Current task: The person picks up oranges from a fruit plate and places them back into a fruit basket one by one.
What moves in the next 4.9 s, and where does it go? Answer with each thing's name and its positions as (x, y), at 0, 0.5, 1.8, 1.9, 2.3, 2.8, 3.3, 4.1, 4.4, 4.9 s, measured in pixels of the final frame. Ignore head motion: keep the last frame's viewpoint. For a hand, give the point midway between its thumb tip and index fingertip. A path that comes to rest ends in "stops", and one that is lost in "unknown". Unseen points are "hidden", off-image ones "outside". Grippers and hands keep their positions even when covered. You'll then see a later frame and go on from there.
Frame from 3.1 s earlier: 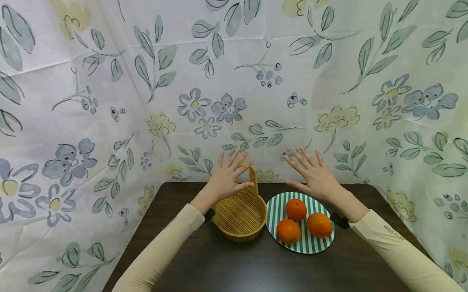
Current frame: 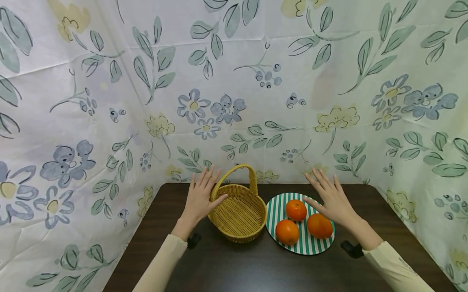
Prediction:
left hand: (223, 183) (220, 192) (214, 210) (214, 211) (214, 215) stops
right hand: (307, 188) (309, 196) (315, 211) (316, 212) (319, 216) (319, 221) stops

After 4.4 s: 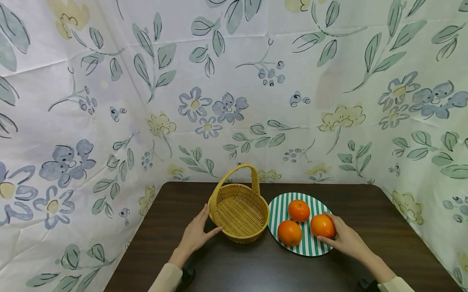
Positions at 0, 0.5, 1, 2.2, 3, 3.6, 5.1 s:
orange: (322, 227) (322, 226) (322, 220) (306, 208) (295, 206) (287, 204) (272, 200)
right hand: (322, 226) (322, 225) (321, 220) (305, 208) (294, 205) (286, 203) (270, 199)

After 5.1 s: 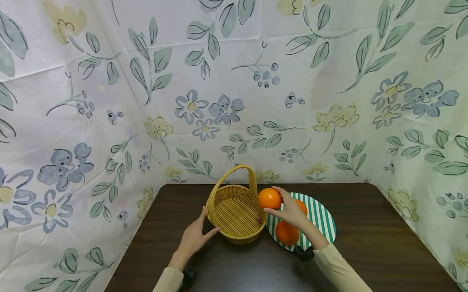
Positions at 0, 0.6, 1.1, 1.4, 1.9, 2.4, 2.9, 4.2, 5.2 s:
orange: (269, 200) (265, 200) (260, 199) (258, 199) (255, 199) (253, 200) (248, 201) (246, 203) (244, 205)
right hand: (268, 199) (262, 199) (258, 198) (256, 198) (253, 198) (250, 199) (248, 201) (243, 202) (243, 202)

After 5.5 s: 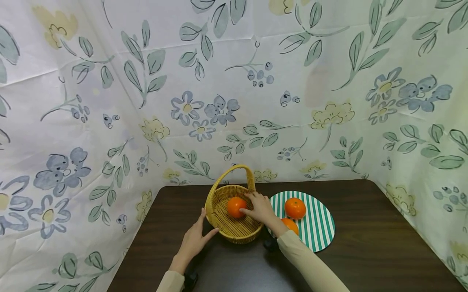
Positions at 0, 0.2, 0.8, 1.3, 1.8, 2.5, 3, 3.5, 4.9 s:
right hand: (241, 203) (241, 203) (244, 202) (253, 200) (259, 198) (266, 199) (272, 199) (278, 200) (291, 203)

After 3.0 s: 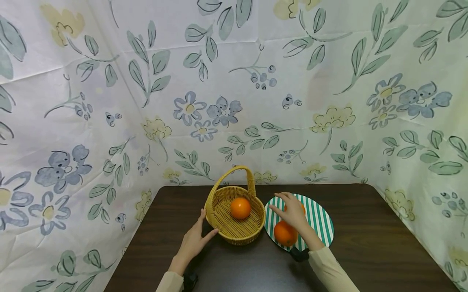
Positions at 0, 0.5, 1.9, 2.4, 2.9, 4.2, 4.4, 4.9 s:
orange: (298, 210) (298, 210) (298, 210) (295, 210) (295, 210) (294, 208) (293, 207) (290, 204)
right hand: (272, 201) (278, 202) (291, 205) (292, 206) (293, 207) (292, 205) (292, 204) (289, 200)

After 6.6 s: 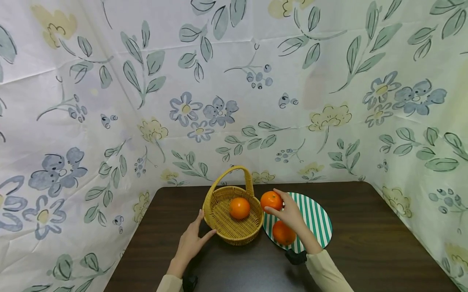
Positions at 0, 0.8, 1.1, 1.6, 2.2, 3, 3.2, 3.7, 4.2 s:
orange: (271, 203) (260, 205) (256, 206) (252, 208) (241, 214) (234, 220) (233, 220) (232, 221) (230, 221)
right hand: (269, 199) (258, 202) (253, 204) (248, 206) (237, 212) (230, 218) (229, 219) (228, 219) (225, 220)

